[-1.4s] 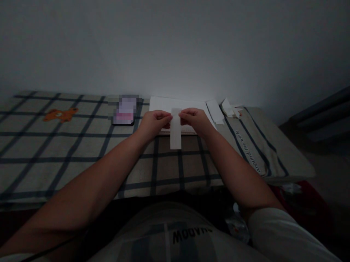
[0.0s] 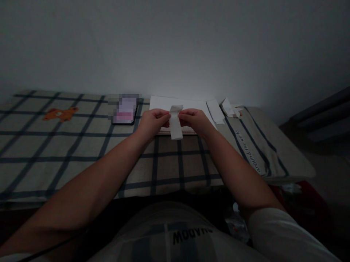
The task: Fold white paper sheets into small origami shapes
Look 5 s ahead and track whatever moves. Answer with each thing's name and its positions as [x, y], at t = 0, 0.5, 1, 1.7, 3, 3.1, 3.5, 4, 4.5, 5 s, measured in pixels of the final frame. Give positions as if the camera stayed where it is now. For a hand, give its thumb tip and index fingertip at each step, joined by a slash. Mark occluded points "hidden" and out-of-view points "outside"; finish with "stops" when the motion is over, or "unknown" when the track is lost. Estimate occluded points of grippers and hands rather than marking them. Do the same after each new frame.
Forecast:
folded white paper sheet: [176, 122] [177, 117] [177, 116] [176, 112] [179, 101] [180, 100] [179, 101] [176, 98] [178, 105] [173, 110]
left hand: [173, 115]/[170, 117] [173, 118]/[172, 118] [174, 119]/[173, 120] [171, 117]/[171, 118] [173, 117]/[172, 117] [174, 117]/[173, 118] [172, 117]/[171, 116] [172, 118]/[170, 117] [175, 117]/[173, 114] [175, 116]/[171, 108]

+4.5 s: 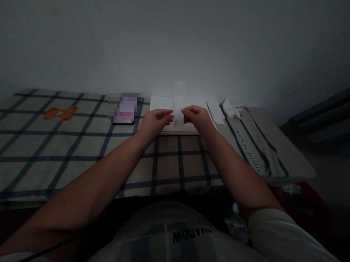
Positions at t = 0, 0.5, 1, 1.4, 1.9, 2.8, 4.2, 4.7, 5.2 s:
folded white paper sheet: [179, 105] [173, 110] [173, 110] [175, 108] [174, 111] [175, 107] [177, 103] [178, 104] [175, 106]
left hand: [175, 117]/[173, 114] [176, 116]/[172, 108] [175, 115]/[172, 108] [172, 112]/[170, 108] [170, 112]/[172, 113] [159, 107]/[160, 110] [161, 110]/[160, 109] [167, 107]/[160, 95] [168, 114]/[162, 100]
right hand: [181, 110]/[182, 113] [173, 118]/[175, 118] [174, 119]/[176, 116] [179, 113]/[182, 114] [179, 114]/[183, 117] [188, 108]/[190, 112] [189, 102]/[194, 108] [190, 105]/[199, 109] [190, 105]/[194, 100]

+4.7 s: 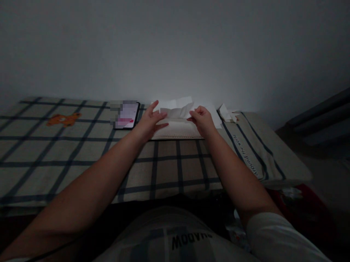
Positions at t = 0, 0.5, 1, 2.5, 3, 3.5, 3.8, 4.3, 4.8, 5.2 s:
folded white paper sheet: [177, 110] [174, 112] [176, 127] [175, 133] [175, 134] [175, 134] [174, 133] [174, 132] stops
left hand: [166, 113]/[159, 101] [167, 120]/[162, 107] [164, 109]/[171, 113] [175, 123]/[172, 128] [174, 122]/[171, 128] [174, 122]/[171, 128] [174, 122]/[171, 128] [172, 121]/[170, 127] [171, 120]/[167, 127] [170, 119]/[168, 125]
right hand: [188, 111]/[197, 115] [188, 111]/[192, 106] [183, 115]/[186, 118] [177, 120]/[182, 123] [177, 120]/[181, 123] [177, 119]/[182, 122] [177, 119]/[183, 122] [178, 116]/[184, 122] [179, 117]/[181, 122] [176, 120]/[180, 123]

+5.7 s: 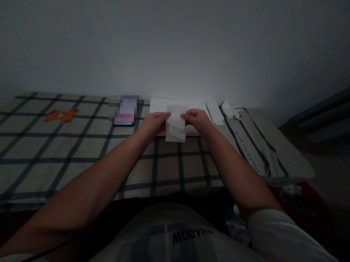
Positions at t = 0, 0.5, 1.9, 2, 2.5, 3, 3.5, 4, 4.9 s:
folded white paper sheet: [176, 123] [179, 119] [174, 113] [175, 114] [173, 111] [170, 108] [170, 109] [174, 111] [178, 119]
left hand: [173, 115]/[173, 119] [175, 121]/[172, 123] [170, 116]/[167, 118] [170, 116]/[166, 119] [169, 115]/[164, 118] [166, 113]/[163, 116] [166, 112]/[162, 116] [170, 114]/[165, 119] [174, 123]/[169, 124]
right hand: [180, 115]/[185, 118] [182, 111]/[188, 114] [175, 121]/[182, 125] [176, 122]/[183, 126] [176, 124]/[182, 125] [176, 124]/[182, 123] [177, 126]/[181, 124] [175, 118]/[182, 127] [185, 110]/[188, 110]

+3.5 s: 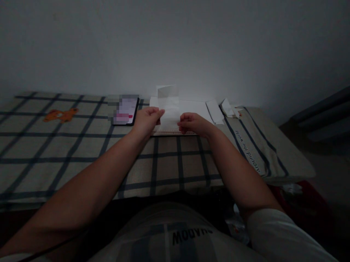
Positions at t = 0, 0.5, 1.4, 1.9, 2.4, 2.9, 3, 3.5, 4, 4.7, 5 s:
folded white paper sheet: [169, 108] [173, 111] [177, 118] [176, 126] [170, 111] [174, 118] [174, 117] [174, 111] [174, 112] [167, 127] [168, 126]
left hand: [165, 111]/[161, 115] [169, 114]/[164, 118] [174, 122]/[168, 123] [169, 112]/[167, 117] [157, 104]/[155, 109] [165, 113]/[164, 113] [164, 112]/[163, 112] [162, 108]/[161, 108] [154, 103]/[164, 107] [177, 122]/[177, 126] [179, 120]/[174, 127]
right hand: [176, 125]/[181, 123] [174, 117]/[182, 126] [184, 109]/[187, 110] [180, 113]/[184, 113] [180, 114]/[182, 115] [183, 112]/[186, 112] [184, 111]/[187, 112] [185, 110]/[195, 114] [190, 109]/[192, 109] [183, 109]/[179, 109] [179, 113]/[180, 118]

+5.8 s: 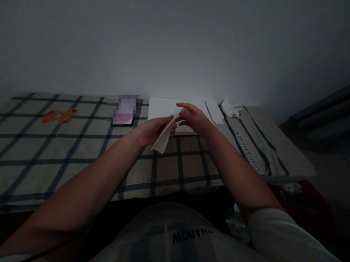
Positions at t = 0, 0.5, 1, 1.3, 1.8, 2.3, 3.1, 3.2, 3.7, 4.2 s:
folded white paper sheet: [167, 131] [171, 132] [173, 136] [175, 136] [174, 135] [174, 133] [173, 133] [173, 133] [175, 129] [176, 125]
left hand: [173, 117]/[176, 121] [173, 115]/[174, 120] [175, 120]/[174, 122] [175, 121]/[175, 124] [176, 122]/[172, 122] [175, 120]/[171, 120] [176, 121]/[172, 121] [176, 120]/[172, 120] [174, 116]/[170, 117] [176, 122]/[172, 122]
right hand: [179, 112]/[176, 108] [179, 115]/[182, 117] [177, 117]/[181, 119] [177, 116]/[180, 120] [177, 115]/[178, 118] [176, 116]/[181, 119] [178, 111]/[183, 119] [178, 111]/[183, 118] [173, 119]/[177, 123] [176, 115]/[179, 119]

